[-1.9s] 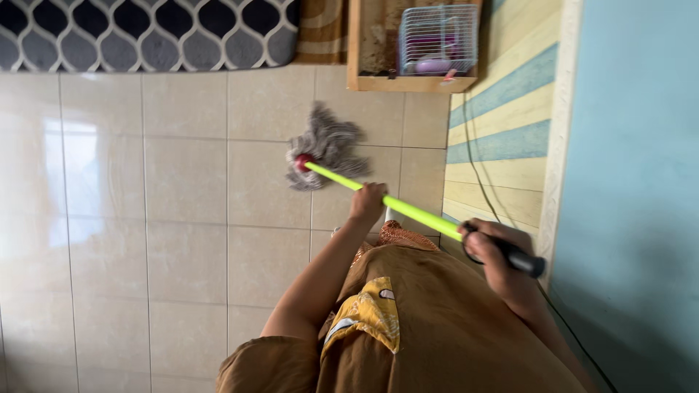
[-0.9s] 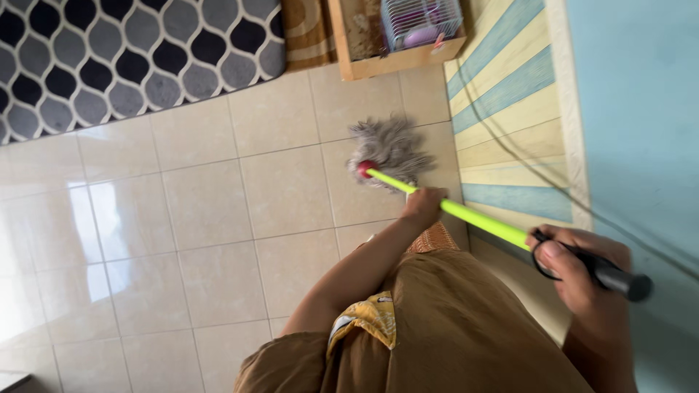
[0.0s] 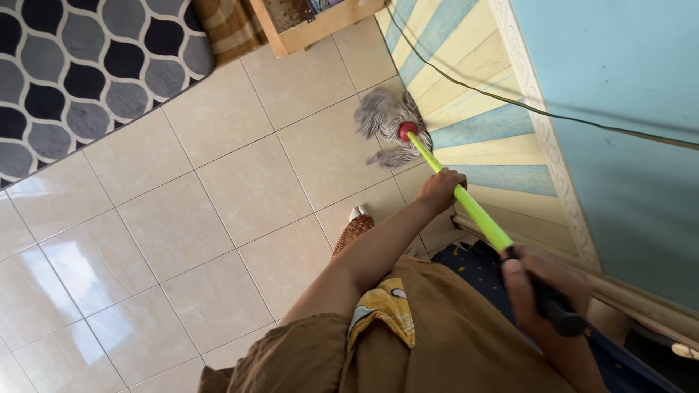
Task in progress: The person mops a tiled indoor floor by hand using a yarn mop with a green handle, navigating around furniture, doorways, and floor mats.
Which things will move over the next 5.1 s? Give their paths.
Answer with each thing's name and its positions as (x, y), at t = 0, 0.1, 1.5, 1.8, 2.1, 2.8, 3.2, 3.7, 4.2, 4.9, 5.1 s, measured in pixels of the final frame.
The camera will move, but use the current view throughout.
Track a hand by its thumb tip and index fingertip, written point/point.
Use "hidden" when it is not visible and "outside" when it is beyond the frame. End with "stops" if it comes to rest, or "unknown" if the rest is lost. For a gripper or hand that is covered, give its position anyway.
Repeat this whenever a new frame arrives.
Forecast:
yarn mop with green handle: (434, 165) (434, 171) (477, 280) (415, 316) (377, 360) (475, 326) (496, 358) outside outside (476, 386) outside
left hand: (459, 190)/(461, 188) (459, 193)/(461, 191) (489, 269)/(491, 267) (435, 301)/(440, 297) (401, 336)/(406, 332) (460, 310)/(466, 309) (471, 342)/(478, 339) outside outside (446, 363)/(446, 361) outside
right hand: (522, 262)/(522, 263) (539, 265)/(537, 271) outside outside outside outside outside outside outside outside outside

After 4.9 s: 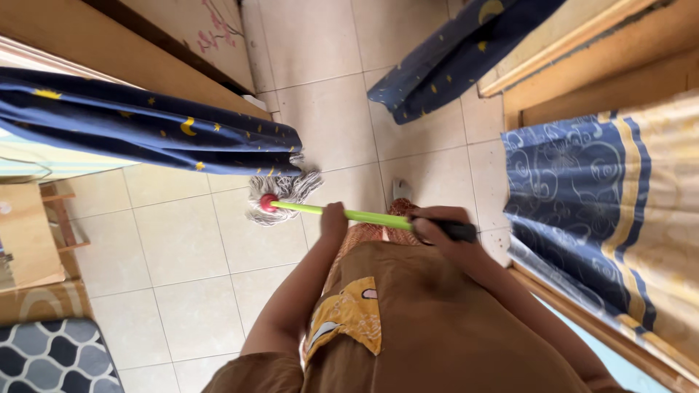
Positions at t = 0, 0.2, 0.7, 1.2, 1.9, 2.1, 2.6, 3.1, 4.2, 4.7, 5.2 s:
yarn mop with green handle: (317, 211) (366, 209) (497, 186) (505, 315) (380, 231) (313, 253) (391, 257) (521, 273) (473, 284) (493, 242) (343, 210)
left hand: (347, 211)/(346, 211) (395, 221)/(396, 221) (506, 213)/(508, 213) (501, 314)/(501, 314) (406, 251)/(402, 248) (344, 249)/(339, 250) (413, 257)/(417, 255) (531, 281)/(529, 279) (490, 276)/(488, 276) (519, 249)/(513, 245) (384, 203)/(379, 201)
right hand: (424, 227)/(420, 219) (495, 268)/(490, 260) (528, 281)/(530, 279) (528, 342)/(533, 341) (511, 311)/(504, 300) (414, 269)/(409, 268) (531, 339)/(520, 332) outside outside (638, 347)/(635, 346) (475, 219)/(466, 224)

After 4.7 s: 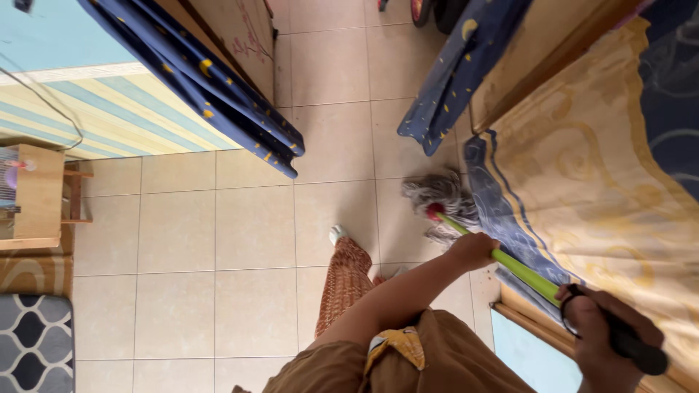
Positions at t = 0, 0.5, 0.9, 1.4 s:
yarn mop with green handle: (463, 231) (329, 192) (243, 193) (294, 174)
left hand: (494, 256)/(490, 252) (371, 202)/(367, 201) (280, 197)/(282, 195) (340, 192)/(341, 191)
right hand: (580, 301)/(578, 303) (439, 186)/(431, 191) (308, 173)/(308, 179) (362, 190)/(355, 179)

